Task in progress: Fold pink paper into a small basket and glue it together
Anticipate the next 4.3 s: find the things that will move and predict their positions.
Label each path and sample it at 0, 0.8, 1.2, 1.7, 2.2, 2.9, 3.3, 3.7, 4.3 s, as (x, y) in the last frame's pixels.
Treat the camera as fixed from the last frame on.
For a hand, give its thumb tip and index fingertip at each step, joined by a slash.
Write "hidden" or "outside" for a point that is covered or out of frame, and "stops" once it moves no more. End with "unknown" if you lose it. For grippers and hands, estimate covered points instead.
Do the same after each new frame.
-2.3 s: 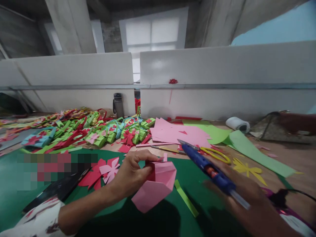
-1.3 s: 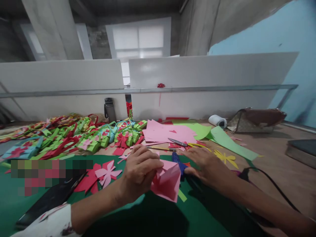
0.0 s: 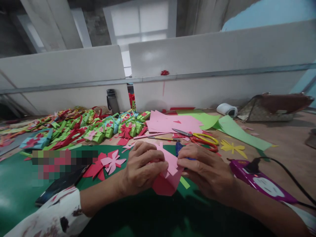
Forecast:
pink paper basket: (167, 174) (171, 182) (170, 184) (167, 175) (164, 174) (165, 173) (168, 174) (169, 176) (173, 183)
left hand: (162, 166)/(169, 168) (167, 164)/(173, 169) (168, 167)/(174, 171) (160, 157)/(165, 155) (156, 152)/(160, 151) (156, 158)/(158, 137) (164, 164)/(172, 151) (164, 165)/(172, 160) (171, 169)/(179, 167)
right hand: (184, 171)/(177, 166) (185, 170)/(176, 169) (181, 173)/(176, 171) (185, 175)/(177, 175) (190, 192)/(176, 187) (191, 191)/(178, 187) (191, 190)/(178, 187) (187, 181)/(178, 180) (185, 169)/(178, 169)

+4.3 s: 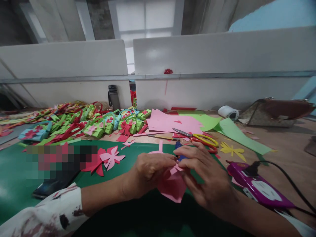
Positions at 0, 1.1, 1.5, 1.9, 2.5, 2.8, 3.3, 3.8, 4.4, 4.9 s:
pink paper basket: (172, 181) (169, 169) (168, 168) (167, 169) (168, 171) (167, 171) (169, 172) (171, 173) (172, 174) (171, 171)
left hand: (171, 167)/(179, 166) (166, 156)/(174, 156) (165, 155)/(173, 154) (164, 156)/(171, 154) (165, 157)/(173, 156) (164, 157)/(172, 155) (167, 158)/(173, 157) (168, 160)/(175, 159) (168, 161)/(176, 161) (167, 158)/(175, 158)
right hand: (185, 168)/(179, 168) (176, 171)/(173, 156) (174, 172)/(171, 157) (174, 169)/(168, 159) (173, 168)/(166, 160) (175, 166)/(169, 160) (177, 160)/(172, 162) (177, 156)/(177, 164) (181, 158)/(176, 158) (181, 159)/(179, 155)

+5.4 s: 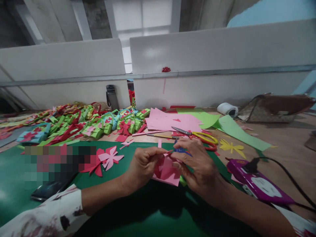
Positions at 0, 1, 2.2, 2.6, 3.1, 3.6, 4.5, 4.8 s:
pink paper basket: (167, 170) (167, 166) (170, 169) (174, 174) (175, 178) (174, 176) (174, 179) (174, 179)
left hand: (161, 155)/(169, 154) (162, 153)/(169, 151) (163, 157)/(169, 159) (165, 161)/(172, 163) (168, 164)/(175, 166) (166, 163)/(173, 165) (167, 164)/(174, 166) (168, 165)/(175, 165)
right hand: (176, 160)/(170, 157) (173, 157)/(165, 155) (180, 152)/(179, 153) (179, 150)/(175, 156) (178, 157)/(179, 164) (182, 153)/(177, 156) (182, 156)/(180, 162) (181, 156)/(180, 164)

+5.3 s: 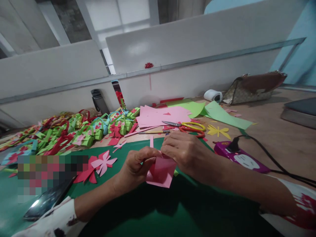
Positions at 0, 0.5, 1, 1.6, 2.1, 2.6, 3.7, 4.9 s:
pink paper basket: (161, 171) (160, 172) (162, 175) (160, 173) (152, 153) (150, 151) (143, 126) (146, 137)
left hand: (155, 159)/(162, 158) (155, 159)/(162, 160) (157, 165)/(165, 165) (156, 160)/(162, 162) (146, 150)/(150, 146) (152, 144)/(147, 160) (156, 142)/(158, 145) (151, 137)/(155, 135)
right hand: (168, 150)/(168, 160) (169, 154)/(166, 161) (163, 154)/(164, 160) (166, 154)/(166, 161) (168, 151)/(162, 150) (166, 164)/(156, 158) (154, 145)/(158, 149) (158, 141)/(162, 148)

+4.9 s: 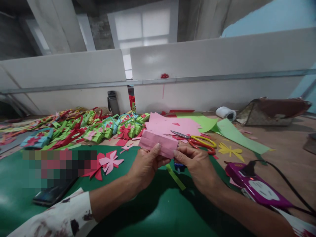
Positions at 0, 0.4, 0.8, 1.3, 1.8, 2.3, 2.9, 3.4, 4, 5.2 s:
pink paper basket: (159, 144) (158, 146) (158, 147) (158, 148) (158, 147) (157, 147) (159, 146) (161, 144) (164, 146) (164, 166)
left hand: (165, 144)/(167, 143) (166, 145)/(167, 145) (171, 154)/(168, 152) (171, 154)/(167, 155) (171, 154)/(167, 157) (171, 154)/(169, 155) (165, 149)/(167, 148) (165, 149)/(164, 148) (151, 139)/(156, 140) (164, 163)/(163, 160)
right hand: (171, 150)/(173, 157) (174, 153)/(175, 157) (179, 161)/(172, 157) (181, 163)/(173, 158) (181, 165)/(172, 159) (179, 161)/(172, 156) (176, 156)/(175, 158) (174, 153)/(180, 161) (175, 153)/(182, 163) (178, 150)/(181, 154)

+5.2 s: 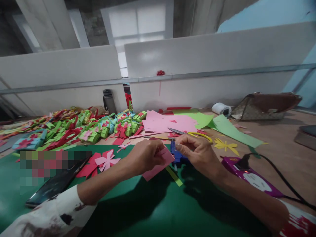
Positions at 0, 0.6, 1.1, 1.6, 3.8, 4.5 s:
pink paper basket: (160, 163) (162, 148) (162, 150) (161, 151) (156, 152) (158, 153)
left hand: (160, 160)/(159, 157) (148, 138)/(153, 138) (150, 159)/(147, 160) (149, 159)/(147, 162) (150, 163)/(153, 166) (149, 166)/(154, 168)
right hand: (173, 147)/(176, 150) (173, 151)/(179, 156) (171, 152)/(175, 157) (170, 161)/(172, 166) (169, 162)/(166, 158) (172, 160)/(177, 169)

